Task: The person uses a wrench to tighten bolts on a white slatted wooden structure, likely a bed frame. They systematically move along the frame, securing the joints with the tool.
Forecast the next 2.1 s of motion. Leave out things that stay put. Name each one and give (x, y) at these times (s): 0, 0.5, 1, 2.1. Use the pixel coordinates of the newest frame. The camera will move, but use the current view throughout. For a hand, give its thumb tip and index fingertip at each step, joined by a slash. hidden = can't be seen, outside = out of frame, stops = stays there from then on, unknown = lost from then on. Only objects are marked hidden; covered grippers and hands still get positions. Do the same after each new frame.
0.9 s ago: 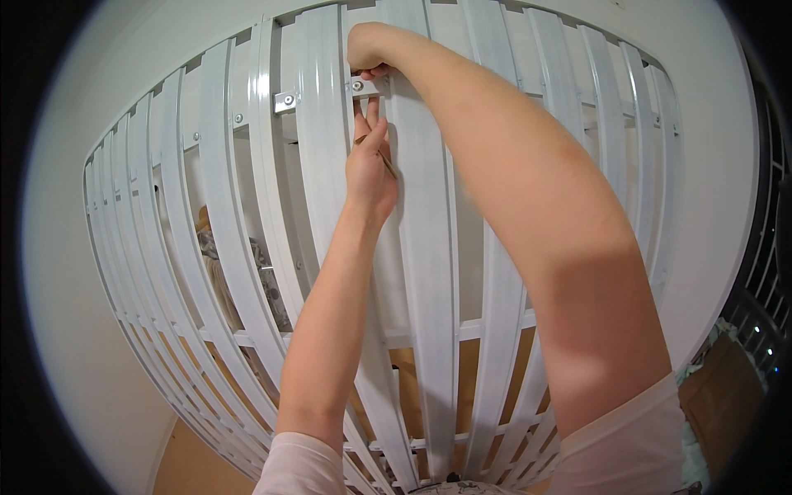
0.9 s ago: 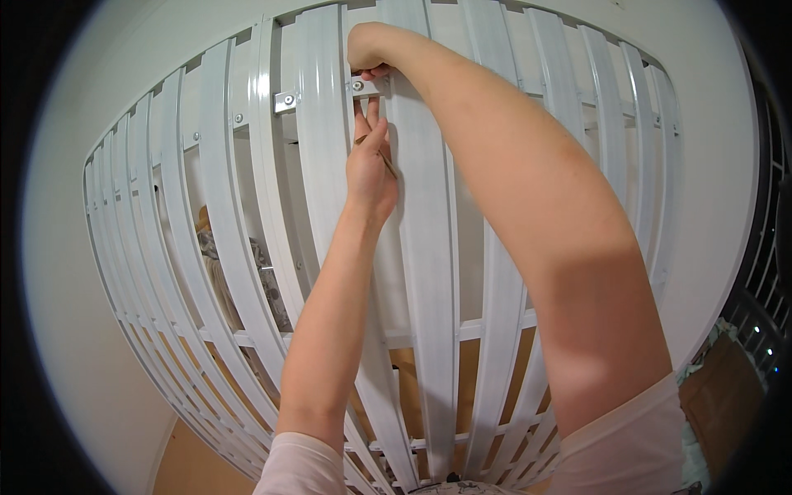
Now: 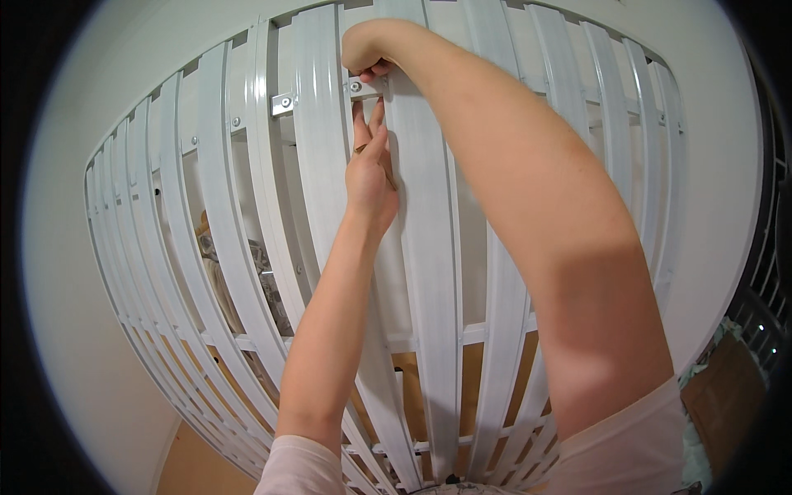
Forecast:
small metal hex wrench: (386, 174) (317, 85) (332, 73) hidden
left hand: (382, 126)/(364, 103) (304, 87)/(335, 67) (316, 63)/(339, 65) (342, 76)/(356, 77)
right hand: (365, 66)/(361, 79) (354, 63)/(356, 77) (354, 61)/(355, 77) (352, 80)/(355, 70)

